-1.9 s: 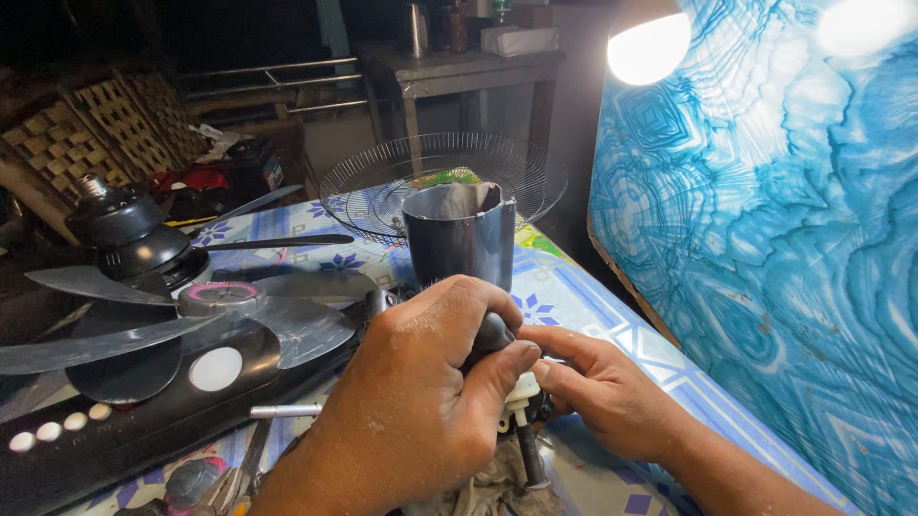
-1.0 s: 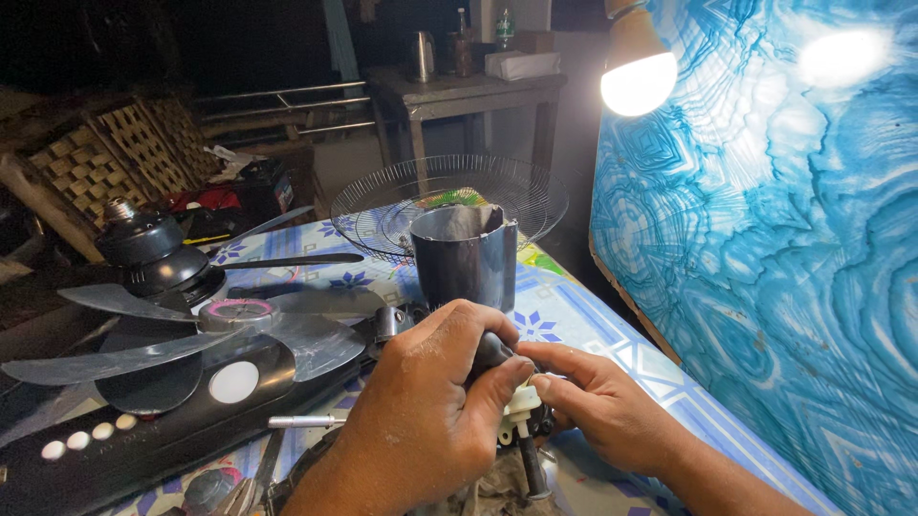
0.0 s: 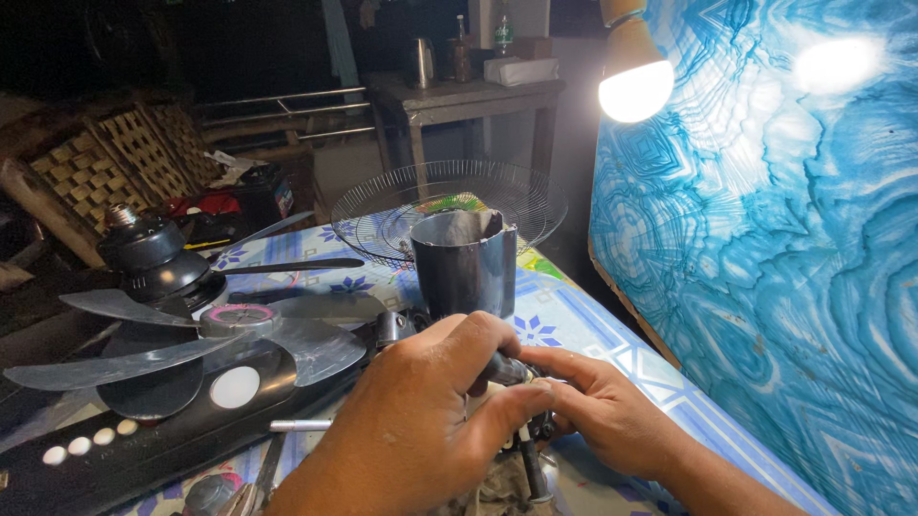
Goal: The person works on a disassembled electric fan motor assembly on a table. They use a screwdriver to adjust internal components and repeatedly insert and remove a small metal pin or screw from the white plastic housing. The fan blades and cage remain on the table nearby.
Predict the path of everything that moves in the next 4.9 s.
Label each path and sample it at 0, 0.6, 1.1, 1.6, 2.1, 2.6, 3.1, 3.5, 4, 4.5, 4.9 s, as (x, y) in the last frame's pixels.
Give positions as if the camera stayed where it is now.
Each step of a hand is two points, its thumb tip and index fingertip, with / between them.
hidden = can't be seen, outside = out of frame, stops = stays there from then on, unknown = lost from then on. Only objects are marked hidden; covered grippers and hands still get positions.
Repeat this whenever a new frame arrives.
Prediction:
dark-handled screwdriver: (502, 371) (495, 357) (490, 341) (486, 332) (490, 349) (483, 344) (483, 338) (484, 332) (492, 337) (485, 336) (507, 347)
fan motor assembly with white plastic gearbox: (522, 424) (528, 402) (523, 388) (519, 376) stops
left hand: (544, 397)/(508, 363) (538, 352)/(499, 324) (508, 355)/(491, 312) (503, 342)/(486, 312) (519, 359)/(502, 330) (517, 344)/(494, 315) (502, 349)/(480, 316) (515, 342)/(494, 332) (524, 344)/(493, 324) (504, 339)/(481, 327) (501, 335)/(481, 313)
right hand: (539, 384)/(512, 358) (539, 382)/(514, 368) (536, 369)/(513, 347) (534, 349)/(511, 329) (536, 359)/(519, 344) (536, 357)/(519, 342) (535, 357)/(511, 329) (532, 355)/(507, 334) stops

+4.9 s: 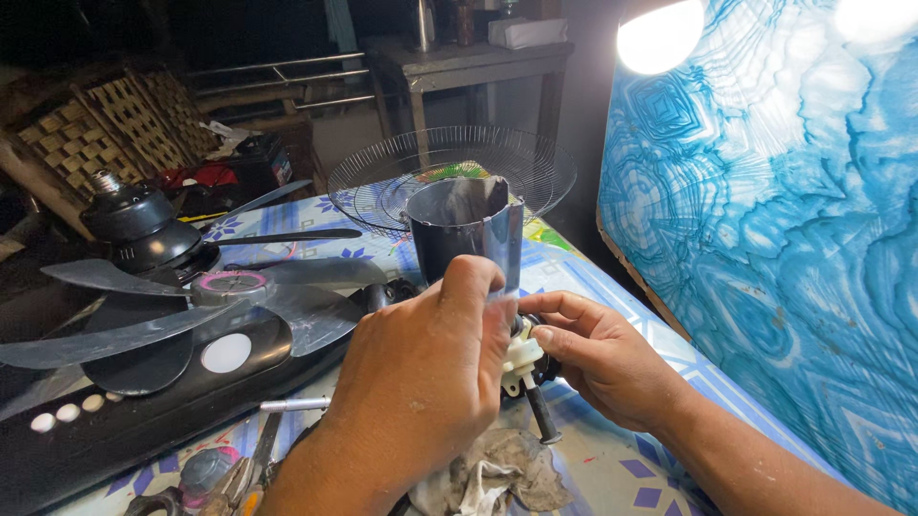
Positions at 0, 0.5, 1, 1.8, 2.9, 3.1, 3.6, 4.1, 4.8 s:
dark-handled screwdriver: (514, 322) (488, 308) (482, 303) (501, 309) (506, 320) (496, 308) (511, 313) (513, 315) (491, 318)
left hand: (507, 310)/(485, 286) (531, 311)/(494, 288) (504, 307)/(479, 268) (514, 311)/(496, 274) (494, 298)/(461, 299) (516, 309)/(496, 255) (516, 304)/(498, 271) (517, 337)/(515, 267) (532, 298)/(490, 291)

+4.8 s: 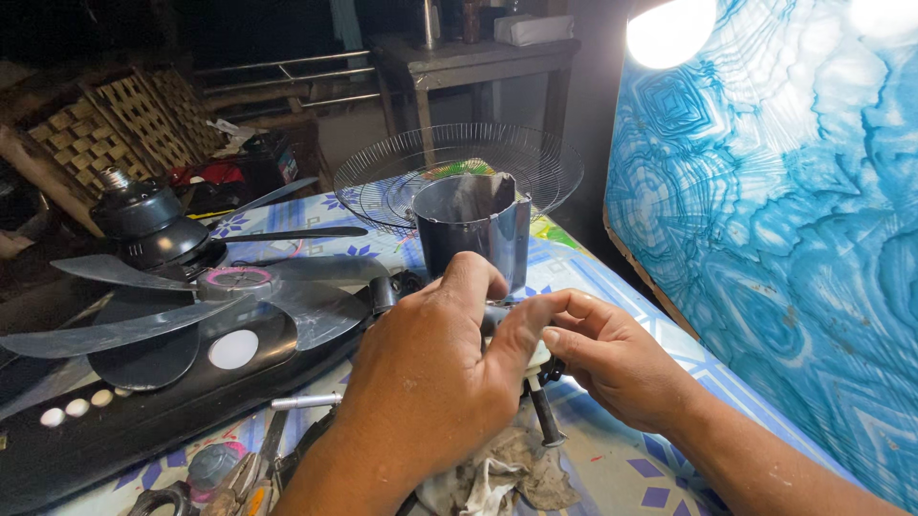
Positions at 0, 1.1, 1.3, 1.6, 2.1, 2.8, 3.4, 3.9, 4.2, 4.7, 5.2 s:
dark-handled screwdriver: (495, 317) (483, 302) (503, 304) (514, 308) (488, 311) (497, 308) (497, 311) (491, 306) (498, 314) (512, 340) (474, 316)
left hand: (537, 297)/(494, 289) (510, 294)/(479, 290) (523, 309)/(503, 276) (532, 313)/(505, 286) (525, 297)/(498, 292) (529, 308)/(497, 287) (522, 297)/(489, 302) (516, 291)/(487, 305) (534, 307)/(503, 285) (538, 346)/(521, 319) (515, 298)/(474, 337)

